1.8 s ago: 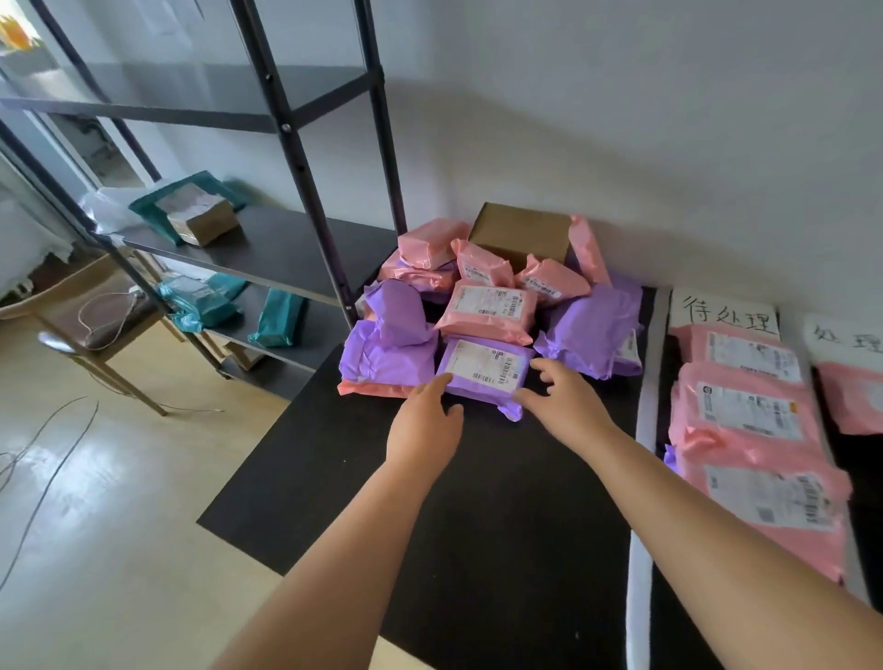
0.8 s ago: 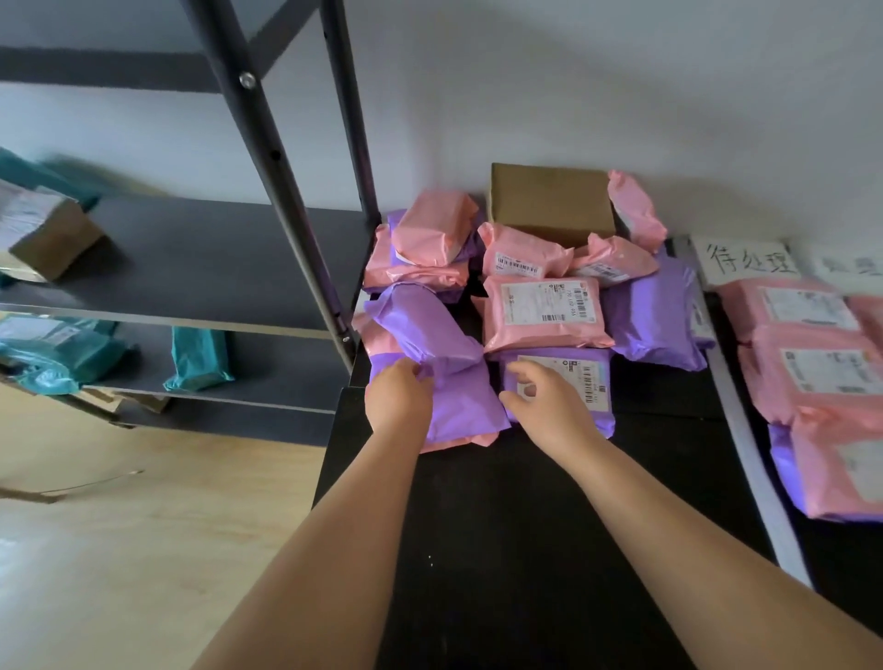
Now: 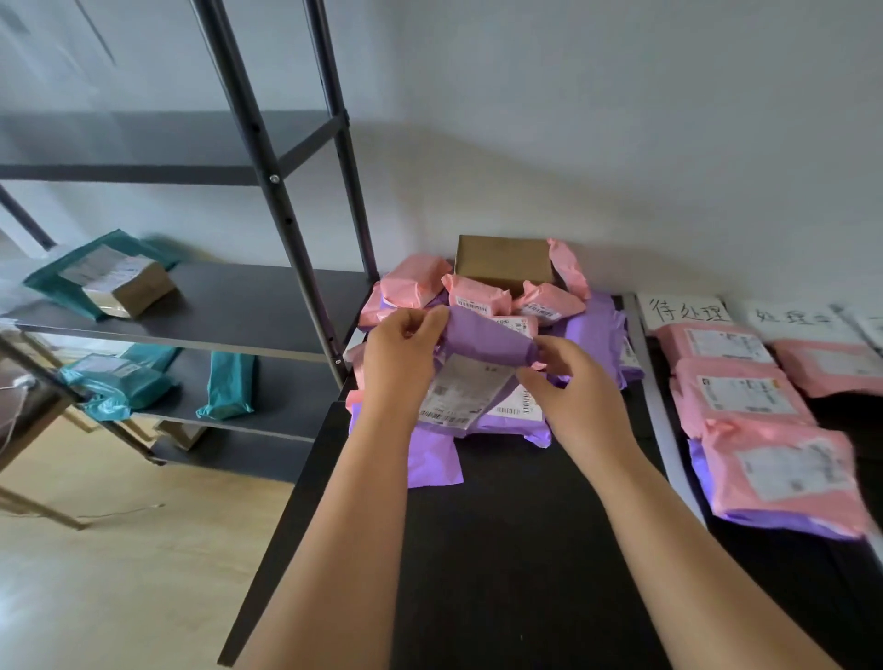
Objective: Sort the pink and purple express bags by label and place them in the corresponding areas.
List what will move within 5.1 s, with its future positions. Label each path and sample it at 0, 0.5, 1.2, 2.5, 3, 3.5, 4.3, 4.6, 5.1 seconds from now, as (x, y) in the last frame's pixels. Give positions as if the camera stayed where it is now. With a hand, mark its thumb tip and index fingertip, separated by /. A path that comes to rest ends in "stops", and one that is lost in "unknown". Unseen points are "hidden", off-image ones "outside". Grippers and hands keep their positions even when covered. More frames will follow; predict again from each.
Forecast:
small purple express bag: (472, 370) (538, 374) (541, 369) (643, 334) (631, 335) (593, 392) (593, 343) (637, 330) (604, 390)
left hand: (438, 308)/(445, 332) (493, 302)/(499, 317) (511, 378)/(536, 359) (591, 348)/(594, 341) (587, 328)/(579, 325) (527, 345)/(536, 347) (564, 327)/(548, 310) (562, 352)/(564, 344) (545, 366)/(553, 370)
right hand: (519, 366)/(530, 336) (612, 331)/(615, 349) (572, 399)/(573, 363) (749, 289)/(723, 315) (742, 298)/(698, 328) (675, 343)/(658, 379) (657, 396)/(649, 381) (669, 403)/(662, 370) (744, 389)/(785, 331)

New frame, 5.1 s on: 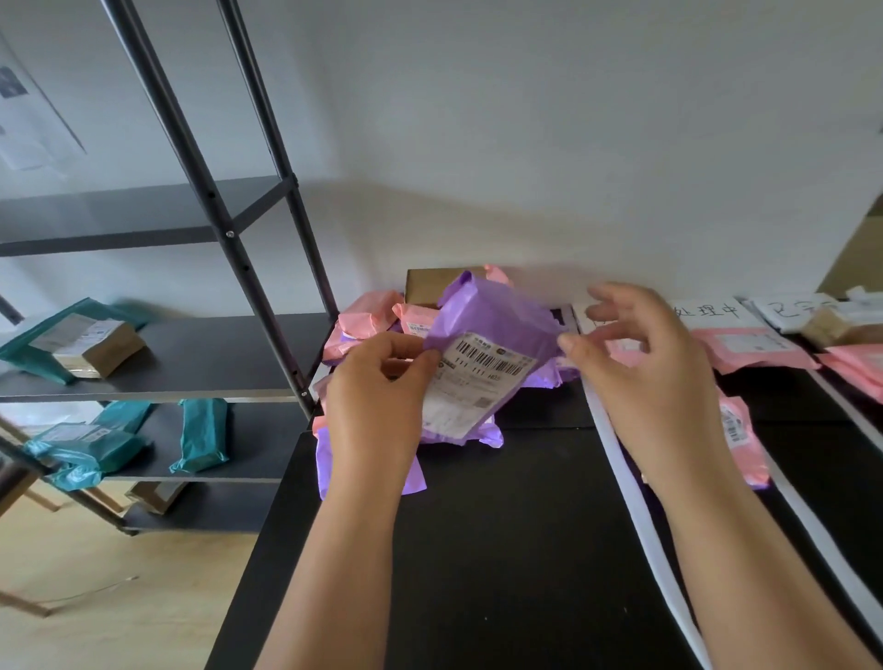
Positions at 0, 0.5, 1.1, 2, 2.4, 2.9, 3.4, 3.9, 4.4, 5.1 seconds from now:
small purple express bag: (481, 359) (559, 436) (832, 451) (878, 421) (804, 394) (778, 395) (771, 390) stops
left hand: (431, 344)/(434, 345) (523, 397)/(526, 394) (739, 452)/(717, 426) (838, 408)/(832, 402) (806, 395)/(781, 388) (790, 402)/(759, 380) (791, 415)/(767, 382) (614, 556)/(596, 506) (443, 601)/(431, 547) (345, 533)/(331, 505)
right hand: (563, 340)/(582, 296) (609, 434)/(614, 425) outside outside (882, 394)/(875, 388) (845, 398)/(841, 378) (849, 391)/(843, 364) (693, 504)/(676, 459) (528, 523)/(514, 481) (422, 485)/(422, 459)

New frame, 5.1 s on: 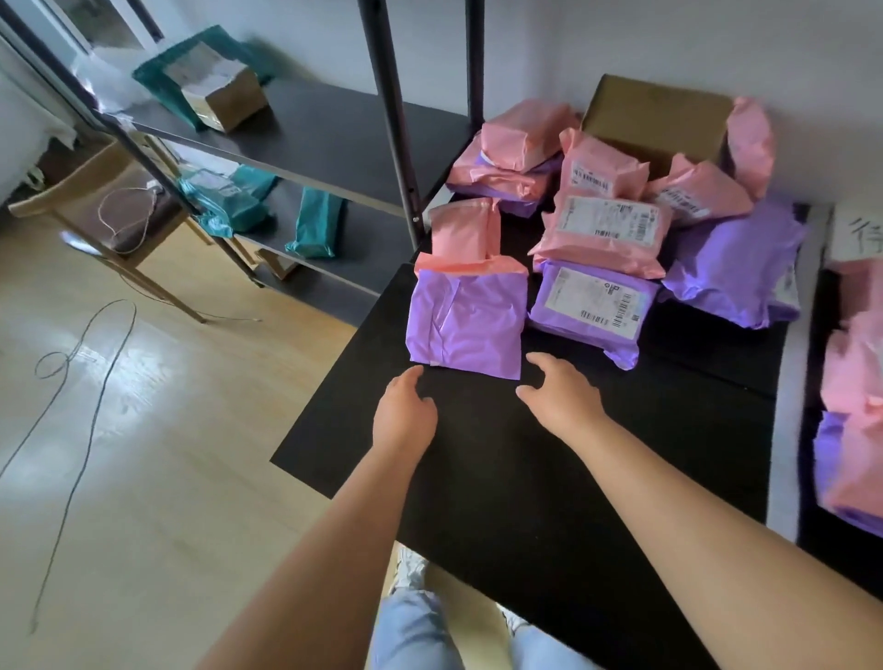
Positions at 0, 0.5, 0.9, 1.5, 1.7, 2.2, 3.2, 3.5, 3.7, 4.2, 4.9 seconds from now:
wide flat purple express bag: (468, 322) (471, 323) (471, 323) (471, 285) (463, 277) (457, 252) (474, 175) (461, 175) (446, 150) (440, 135) (550, 245)
left hand: (420, 398)/(415, 361) (407, 371)/(413, 335) (399, 337)/(406, 318) (397, 239)/(406, 233) (391, 211)/(405, 207) (362, 180)/(380, 173) (341, 125)/(342, 161) (307, 97)/(302, 108) (283, 80)/(281, 97) (262, 67)/(265, 85) (402, 197)/(394, 183)
right hand: (519, 384)/(529, 352) (500, 387)/(514, 354) (494, 379)/(515, 354) (544, 297)/(576, 256) (502, 263)/(522, 226) (498, 229)/(518, 181) (534, 156)/(503, 147) (523, 145)/(495, 147) (476, 130)/(490, 154) (474, 139)/(446, 140) (610, 300)/(623, 282)

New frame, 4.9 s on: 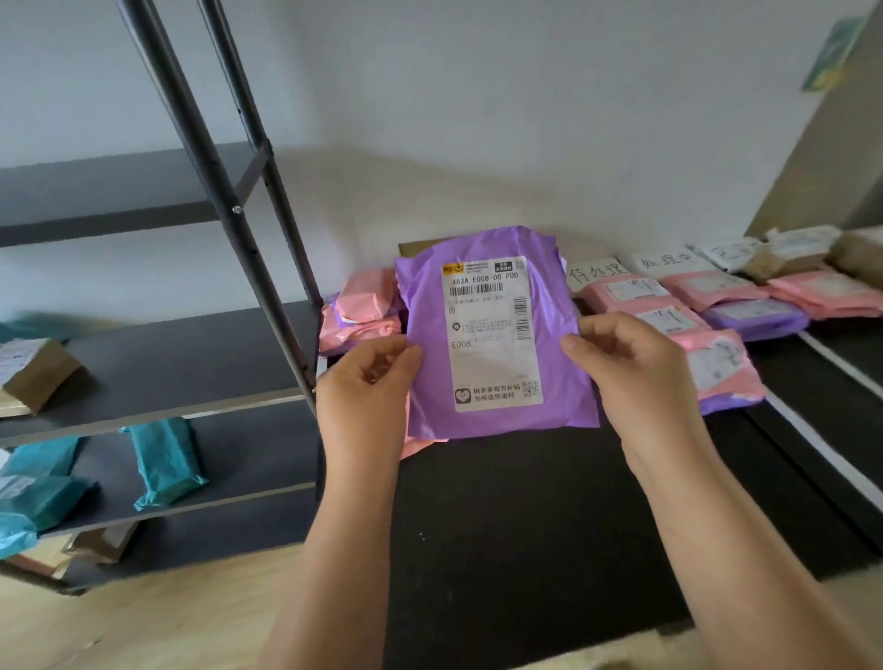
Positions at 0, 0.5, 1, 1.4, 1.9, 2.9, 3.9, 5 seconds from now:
wide flat purple express bag: (493, 336) (749, 359) outside outside outside (849, 319) (782, 380) (784, 372)
left hand: (413, 344)/(413, 336) (713, 361)/(715, 355) outside outside outside (869, 281)/(851, 271) (804, 382)/(771, 368) (862, 453)/(803, 448)
right hand: (560, 338)/(562, 326) outside outside outside outside outside (850, 359)/(838, 346) outside/(872, 386)

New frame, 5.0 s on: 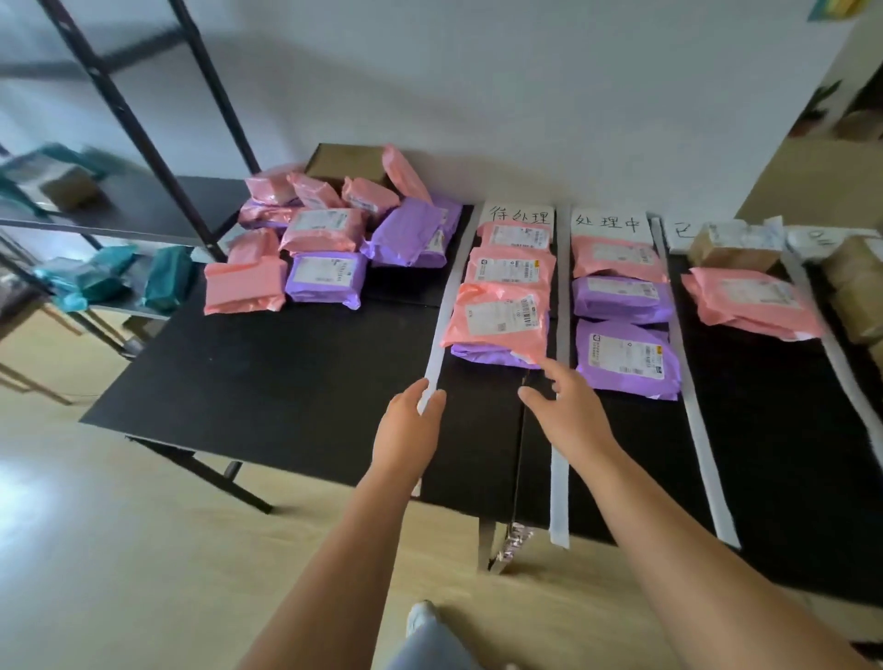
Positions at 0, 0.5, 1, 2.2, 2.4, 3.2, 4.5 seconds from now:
purple express bag with red handwriting: (326, 276) (326, 276) (326, 276) (319, 278) (305, 249) (177, 181) (125, 138)
left hand: (437, 386)/(423, 375) (242, 355)/(240, 339) (229, 318)/(232, 307) (256, 284)/(269, 278) (234, 257)/(246, 248) (96, 139)/(99, 138) outside/(14, 121)
right hand: (519, 383)/(536, 351) (323, 342)/(340, 318) (299, 314)/(318, 301) (341, 278)/(342, 279) (327, 250)/(326, 253) (153, 124)/(153, 125) (115, 105)/(92, 111)

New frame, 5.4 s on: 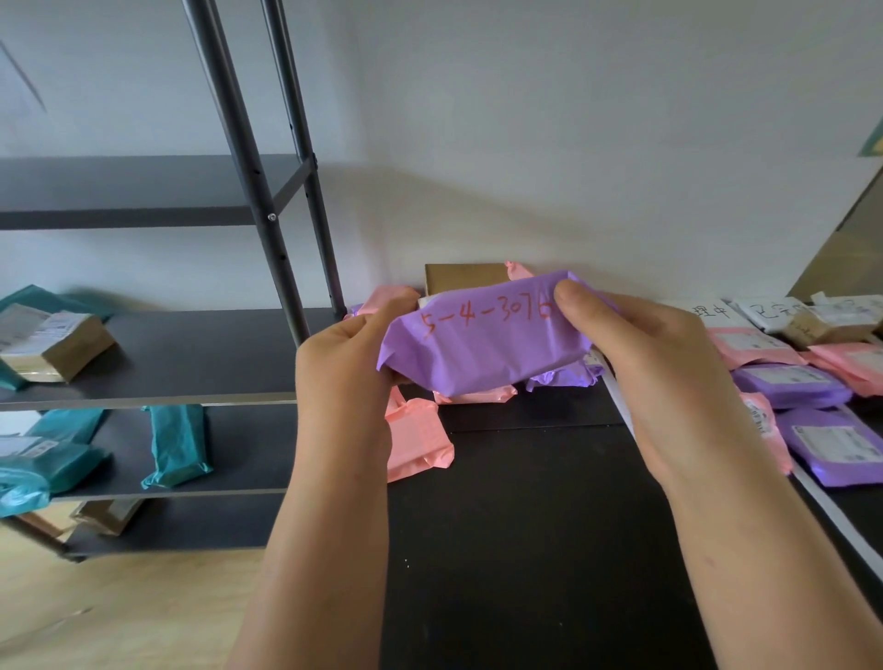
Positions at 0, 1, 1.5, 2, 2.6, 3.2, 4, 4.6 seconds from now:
purple express bag with red handwriting: (490, 333) (493, 299) (528, 324) (555, 370) (599, 372) (780, 403) outside outside
left hand: (409, 300)/(415, 333) (438, 310)/(447, 322) (455, 318)/(465, 311) (488, 316)/(504, 313) (510, 296)/(524, 309) (663, 380)/(621, 360) outside outside/(864, 463)
right hand: (562, 275)/(545, 309) (582, 350)/(562, 299) (621, 316)/(621, 273) (657, 331)/(648, 340) (752, 325)/(745, 334) outside outside outside

